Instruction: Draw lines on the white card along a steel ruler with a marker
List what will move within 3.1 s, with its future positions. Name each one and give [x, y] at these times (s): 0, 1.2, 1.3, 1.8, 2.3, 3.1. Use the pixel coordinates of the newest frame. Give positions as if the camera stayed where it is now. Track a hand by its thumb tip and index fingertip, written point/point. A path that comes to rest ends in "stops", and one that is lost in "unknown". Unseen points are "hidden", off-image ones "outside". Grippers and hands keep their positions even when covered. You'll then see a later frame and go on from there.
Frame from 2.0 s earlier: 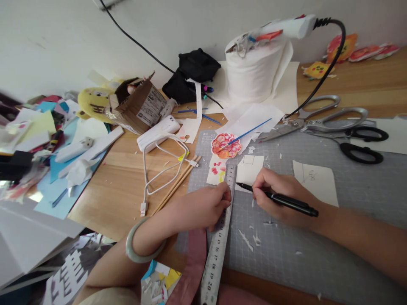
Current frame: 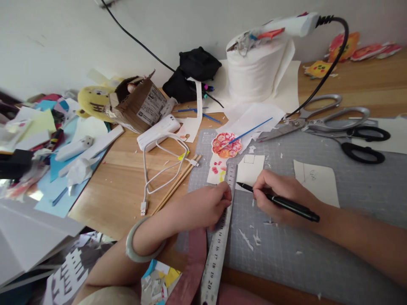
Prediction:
black marker pen: [279, 201] [280, 204] [280, 203] [279, 198] [280, 203] [286, 172]
steel ruler: [221, 232] [221, 232] [221, 232] [220, 233] [221, 232] [220, 196]
left hand: [227, 203]/[227, 206] [227, 204]/[228, 206] [228, 203]/[228, 207] [228, 203]/[227, 207] [229, 203]/[228, 207] [215, 173]/[209, 174]
right hand: [256, 191]/[261, 196] [258, 194]/[262, 198] [258, 195]/[262, 199] [255, 189]/[262, 193] [257, 195]/[261, 199] [264, 166]/[260, 166]

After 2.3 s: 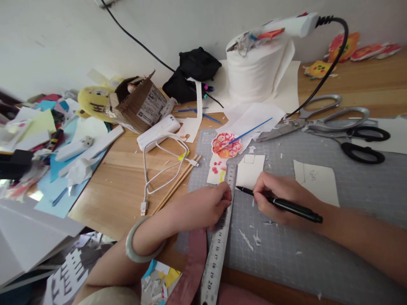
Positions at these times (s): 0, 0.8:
black marker pen: [280, 203] [286, 172]
steel ruler: [221, 232] [220, 195]
left hand: [229, 203]/[228, 207] [215, 173]/[209, 174]
right hand: [257, 195]/[261, 199] [264, 165]/[260, 165]

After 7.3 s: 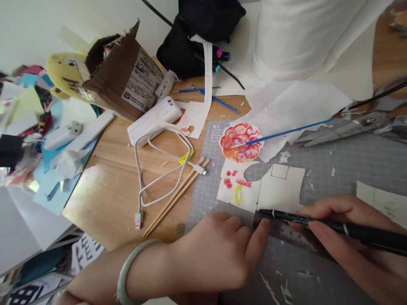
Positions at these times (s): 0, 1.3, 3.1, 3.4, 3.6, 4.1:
steel ruler: [321, 243] [327, 246] [331, 250] [332, 250] [334, 251] hidden
left hand: [253, 246]/[268, 225] [257, 247]/[267, 225] [257, 247]/[267, 226] [258, 246]/[268, 225] [259, 246]/[268, 226] [255, 222]/[266, 197]

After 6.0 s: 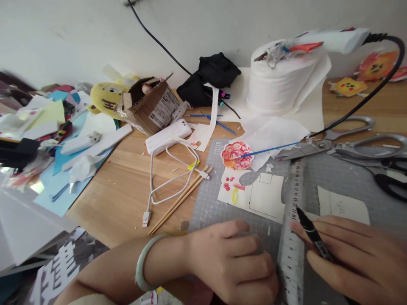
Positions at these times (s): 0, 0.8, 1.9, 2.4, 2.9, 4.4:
black marker pen: [321, 248] [307, 246] [309, 201] [310, 203] [309, 195] [305, 204]
steel ruler: [293, 229] [285, 222] [282, 218] [283, 218] [283, 213] [283, 217]
left hand: [275, 286]/[267, 275] [284, 296]/[287, 266] [274, 288]/[289, 287] [284, 300]/[290, 270] [279, 290]/[284, 260] [279, 286]/[289, 269]
right hand: [332, 263]/[306, 261] [325, 242]/[298, 250] [296, 212]/[288, 198] [298, 210]/[285, 194] [294, 204]/[288, 194] [291, 211]/[279, 194]

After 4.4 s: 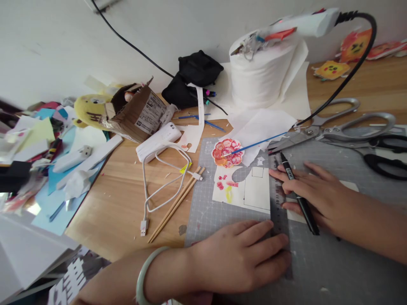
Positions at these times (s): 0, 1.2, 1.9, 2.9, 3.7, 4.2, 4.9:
black marker pen: [298, 193] [300, 193] [340, 204] [338, 205] [338, 206] [338, 200] [337, 197]
left hand: [278, 278]/[287, 260] [276, 277]/[286, 253] [280, 288]/[284, 252] stops
right hand: [286, 202]/[272, 186] [292, 197]/[272, 183] [298, 203]/[289, 205] [297, 208]/[287, 209] [296, 209]/[288, 209] [298, 197]/[290, 198] [295, 191]/[290, 190]

